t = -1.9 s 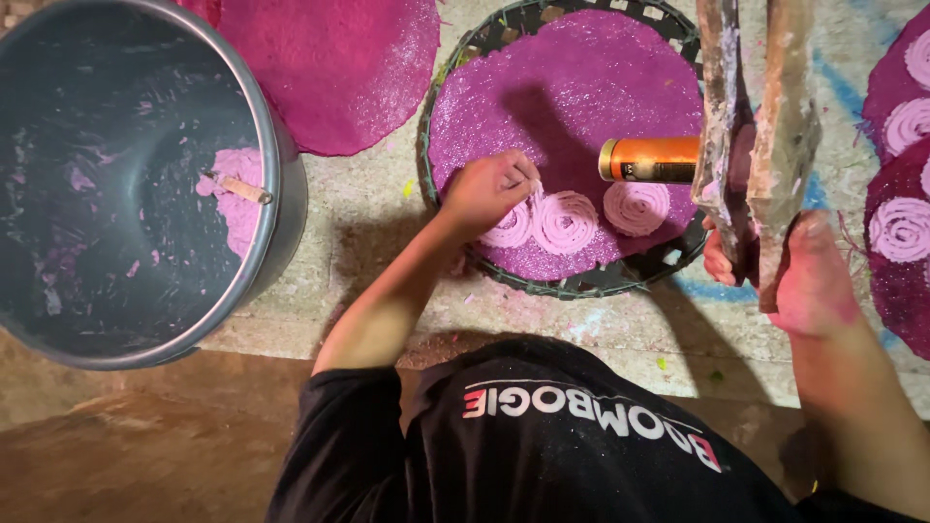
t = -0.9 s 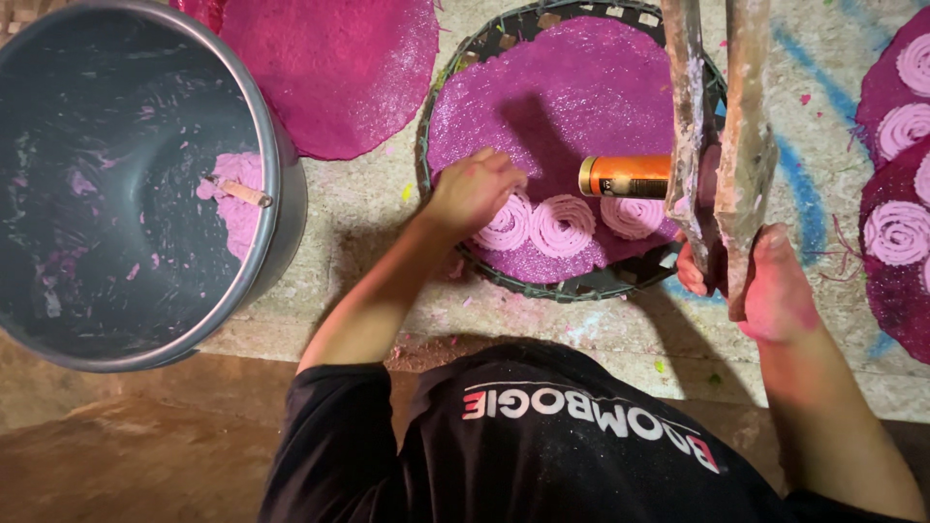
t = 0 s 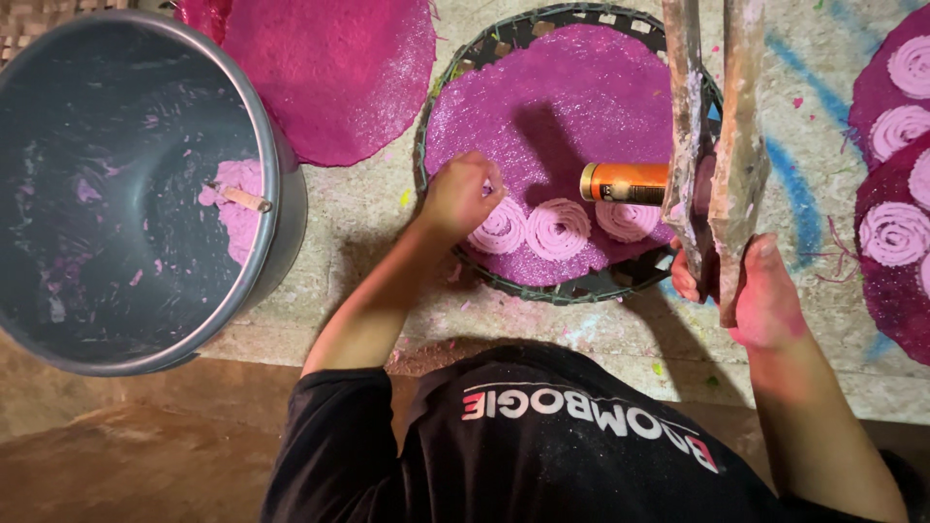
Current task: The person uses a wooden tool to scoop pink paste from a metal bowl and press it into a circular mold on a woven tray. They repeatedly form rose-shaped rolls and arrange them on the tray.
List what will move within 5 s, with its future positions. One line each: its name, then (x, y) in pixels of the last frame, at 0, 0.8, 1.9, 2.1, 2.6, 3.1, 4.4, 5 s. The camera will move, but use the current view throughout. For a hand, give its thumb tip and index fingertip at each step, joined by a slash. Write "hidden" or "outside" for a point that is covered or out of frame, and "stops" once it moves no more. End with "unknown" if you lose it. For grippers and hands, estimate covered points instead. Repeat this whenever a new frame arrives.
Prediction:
wooden dough press with brass nozzle: (708, 186) (744, 188) (614, 194) (308, 388) outside (53, 465) (52, 371) outside
thin wooden spatula: (241, 198) (241, 198) (241, 198) (241, 198) (241, 198) hidden (279, 264) (249, 277)
left hand: (500, 190)/(494, 186) (355, 160)/(362, 123) (203, 207)/(189, 136) (317, 427)/(338, 344) outside outside/(153, 461) (100, 425)/(97, 380) outside
right hand: (779, 242)/(682, 240) (805, 259)/(700, 247) (620, 309)/(598, 274) (422, 428)/(417, 343) outside (138, 271)/(110, 294) (291, 291)/(239, 271) (229, 307)/(225, 295)

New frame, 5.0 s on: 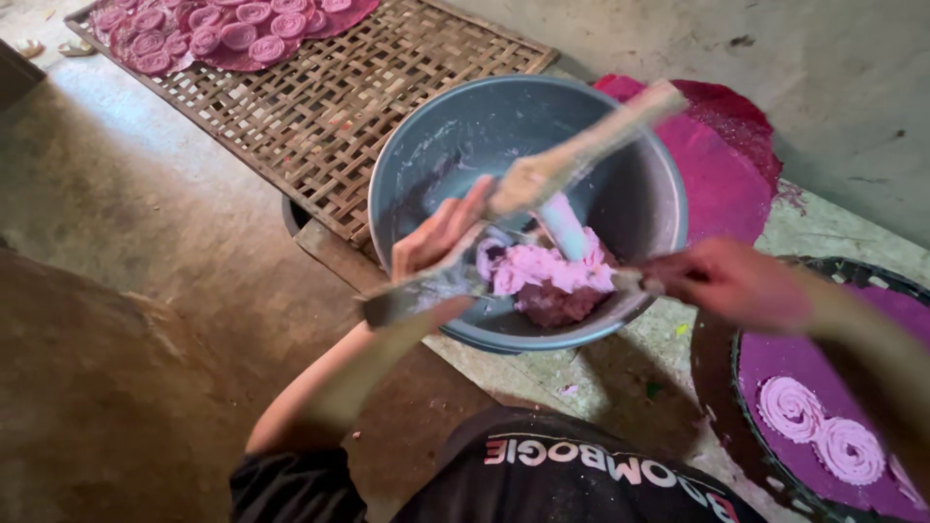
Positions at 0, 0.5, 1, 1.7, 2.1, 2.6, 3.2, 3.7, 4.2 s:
wooden dough press with brass nozzle: (491, 240) (479, 237) (458, 206) (501, 243) (505, 236) (432, 189) (675, 324) (750, 365) outside
thin wooden spatula: (628, 278) (582, 269) (560, 267) (605, 259) (590, 249) (596, 244) (588, 210) stops
round woven tray with purple liner: (850, 385) (850, 385) (850, 385) (850, 385) (850, 385) (850, 385) (850, 385) (850, 385) (878, 313)
left hand: (497, 245)/(496, 210) (503, 251)/(506, 213) (492, 227)/(470, 174) (535, 257)/(522, 199) (519, 249)/(511, 189) (455, 225)/(442, 181) (622, 331)/(640, 304) (739, 397)/(761, 369) (767, 252)/(750, 220)
right hand: (648, 283)/(624, 277) (638, 311)/(606, 268) (584, 292)/(564, 260) (569, 277)/(563, 259) (624, 274)/(611, 258) (631, 261)/(606, 230) (771, 339)/(812, 251) (784, 406)/(882, 336) outside/(923, 415)

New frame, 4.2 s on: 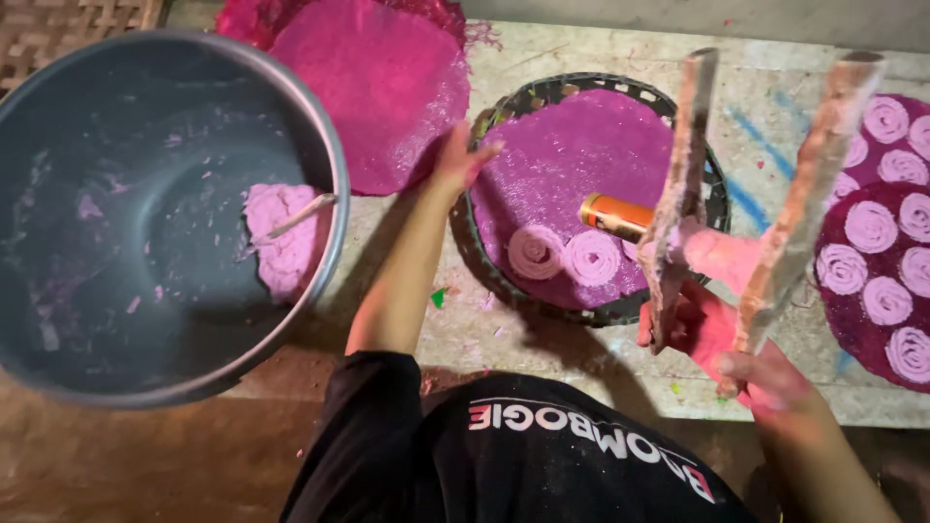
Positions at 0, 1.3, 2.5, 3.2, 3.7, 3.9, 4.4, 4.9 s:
wooden dough press with brass nozzle: (705, 250) (557, 233) (527, 224) (534, 205) (567, 239) (569, 213) (519, 190) (530, 172)
left hand: (503, 150)/(478, 117) (439, 150)/(467, 139) (389, 126)/(418, 128) (405, 100)/(435, 105) (436, 144)/(466, 144) (443, 114)/(473, 114) (380, 90)/(412, 88) (478, 217)/(474, 179)
right hand: (715, 370)/(650, 294) (640, 255)/(605, 291) (598, 249)/(578, 289) (608, 233)/(587, 270) (646, 258)/(626, 303) (653, 237)/(626, 268) (582, 212)/(576, 254) (593, 196)/(571, 228)

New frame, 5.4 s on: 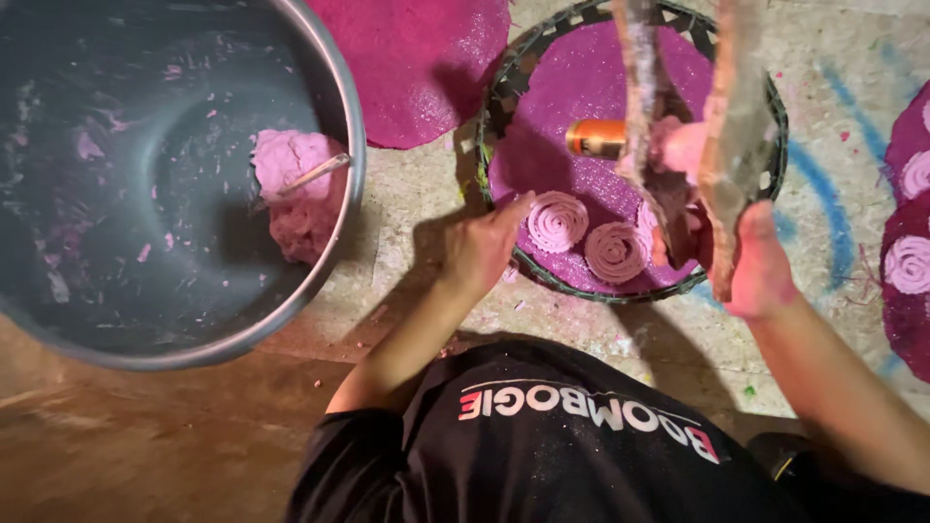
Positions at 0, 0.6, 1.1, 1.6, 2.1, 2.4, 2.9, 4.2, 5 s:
wooden dough press with brass nozzle: (680, 145) (805, 224) (821, 235) (813, 238) (738, 192) (610, 210) (566, 180) (602, 176) (592, 188)
round woven tray with purple liner: (632, 148) (632, 148) (632, 148) (632, 148) (628, 155) (611, 155) stops
left hand: (517, 223)/(527, 196) (524, 241)/(539, 204) (519, 259)/(531, 228) (517, 207)/(523, 185) (508, 196)/(482, 166) (464, 97)/(536, 60) (427, 91)/(457, 91) (451, 79)/(492, 77) (445, 90)/(481, 95)
right hand: (769, 208)/(672, 195) (877, 324)/(741, 277) (879, 337)/(756, 286) (878, 334)/(758, 277) (819, 254)/(715, 242) (670, 225)/(643, 282) (617, 193)/(626, 244) (667, 188)/(675, 250) (650, 203)/(666, 273)

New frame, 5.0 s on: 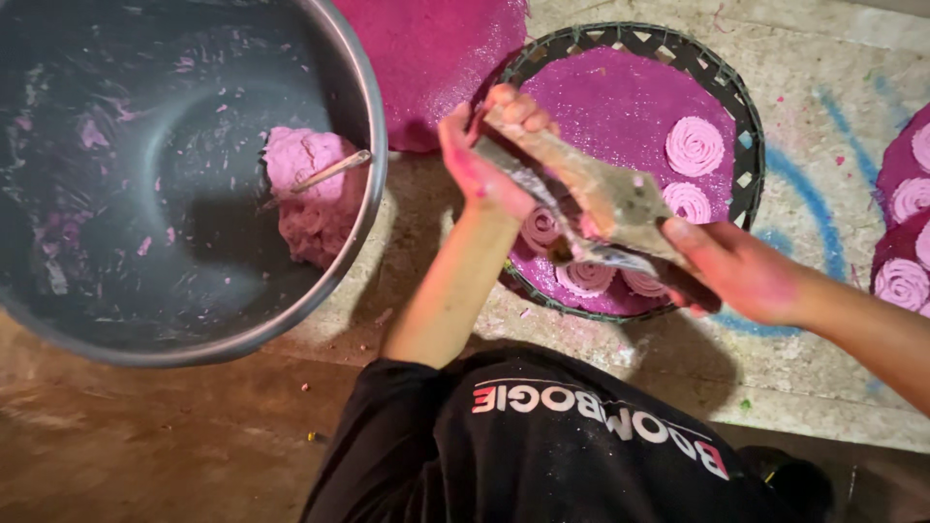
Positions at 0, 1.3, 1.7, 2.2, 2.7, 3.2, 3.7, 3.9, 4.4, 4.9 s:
wooden dough press with brass nozzle: (607, 206) (550, 159) (533, 188) (587, 209) (609, 219) (719, 238) (733, 258) (746, 266) (756, 276) (766, 279)
left hand: (463, 100)/(499, 107) (364, 62)/(456, 9) (369, 76)/(427, 105) (487, 165)/(503, 158) (523, 256)/(515, 210) (567, 249)/(573, 208) (561, 255)/(561, 237) (556, 260)/(565, 251) (546, 279)/(561, 260) (538, 274)/(563, 252)
right hand: (665, 224)/(678, 295) (608, 171)/(600, 212) (592, 201)/(598, 258) (654, 229)/(634, 283) (669, 243)/(635, 293) (773, 297)/(684, 285) (786, 323)/(687, 304) (798, 331)/(694, 312) (807, 343)/(703, 313) (812, 347)/(709, 321)

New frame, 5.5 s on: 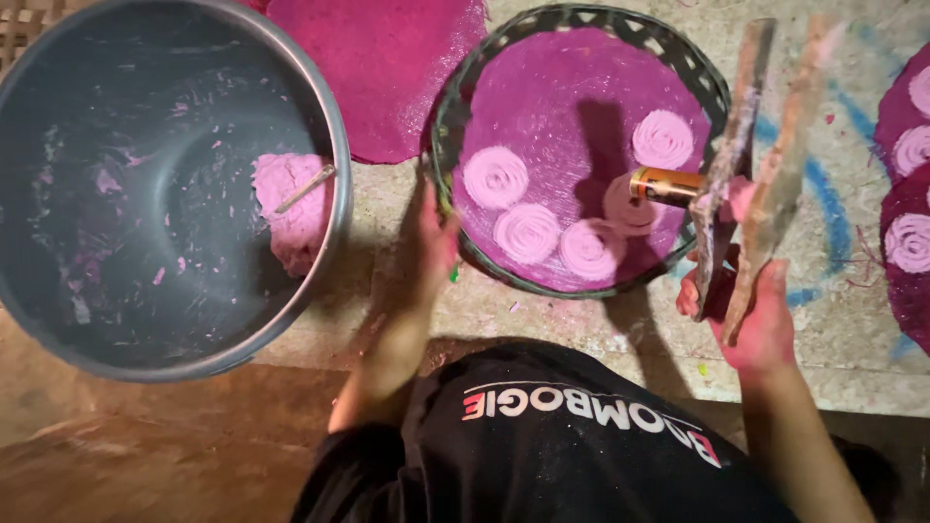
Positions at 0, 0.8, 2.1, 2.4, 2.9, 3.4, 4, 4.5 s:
wooden dough press with brass nozzle: (734, 196) (548, 160) (620, 176) (590, 168) (584, 161) (579, 150) (605, 134) (619, 177)
round woven tray with purple liner: (580, 150) (592, 177) stops
left hand: (460, 215)/(438, 174) (390, 85)/(446, 82) (513, 68)/(546, 62) (456, 86)/(496, 105) (449, 70)/(489, 91) (435, 46)/(482, 66) (462, 28)/(507, 47) (488, 81)/(527, 97)
right hand: (791, 262)/(694, 259) (615, 174)/(616, 224) (684, 188)/(665, 247) (635, 186)/(642, 227) (633, 181)/(644, 223) (632, 163)/(629, 191) (657, 149)/(661, 180) (685, 192)/(695, 241)

